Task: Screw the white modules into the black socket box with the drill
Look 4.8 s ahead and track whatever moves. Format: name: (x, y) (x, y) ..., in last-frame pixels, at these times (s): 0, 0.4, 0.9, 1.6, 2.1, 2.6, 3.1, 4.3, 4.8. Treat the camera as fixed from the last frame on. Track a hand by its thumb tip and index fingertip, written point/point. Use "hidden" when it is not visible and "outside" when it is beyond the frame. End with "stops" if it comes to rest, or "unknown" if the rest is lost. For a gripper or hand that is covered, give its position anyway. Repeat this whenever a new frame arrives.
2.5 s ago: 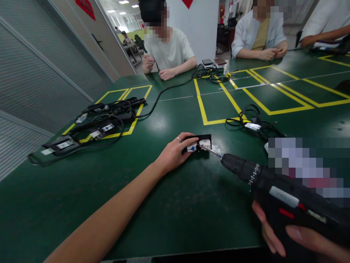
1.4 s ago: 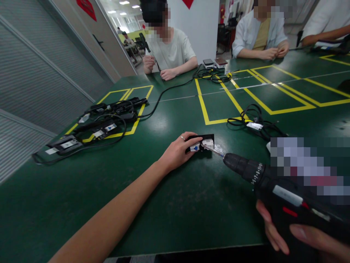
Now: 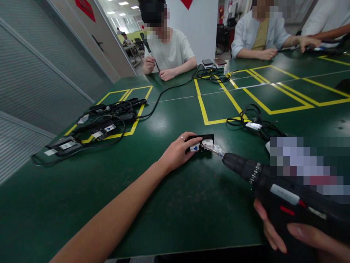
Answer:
right hand: (266, 223)/(240, 216) (268, 223)/(241, 217) (264, 219)/(237, 215) (265, 230)/(228, 205) (267, 225)/(237, 219) (267, 227)/(238, 219) (269, 228)/(241, 218) (268, 225)/(239, 219) (267, 223)/(237, 217)

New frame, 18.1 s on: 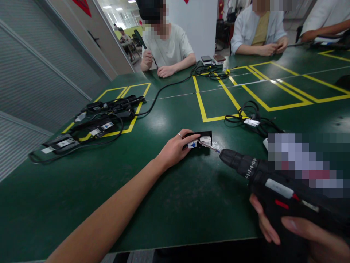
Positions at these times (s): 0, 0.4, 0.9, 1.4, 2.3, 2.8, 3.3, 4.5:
black cordless drill: (280, 190) (279, 190) (280, 190) (279, 189) (279, 190) (279, 189) (279, 189) (279, 203)
right hand: (256, 218)/(236, 211) (254, 216)/(235, 209) (256, 217)/(236, 205) (259, 215)/(234, 208) (260, 218)/(234, 206) (261, 218)/(233, 208) (256, 217)/(234, 210) (264, 234)/(231, 206)

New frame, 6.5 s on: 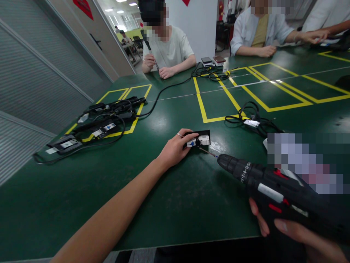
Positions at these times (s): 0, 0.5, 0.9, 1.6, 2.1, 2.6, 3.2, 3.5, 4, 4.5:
black cordless drill: (272, 194) (273, 195) (272, 195) (273, 196) (274, 195) (277, 200) (295, 200) (285, 208) (280, 200) (282, 199)
right hand: (250, 218)/(236, 200) (252, 220)/(236, 211) (252, 217)/(233, 207) (249, 219)/(233, 206) (250, 218)/(232, 206) (249, 222)/(233, 202) (267, 217)/(246, 193) (260, 231)/(240, 201) (259, 223)/(242, 190) (258, 219)/(243, 191)

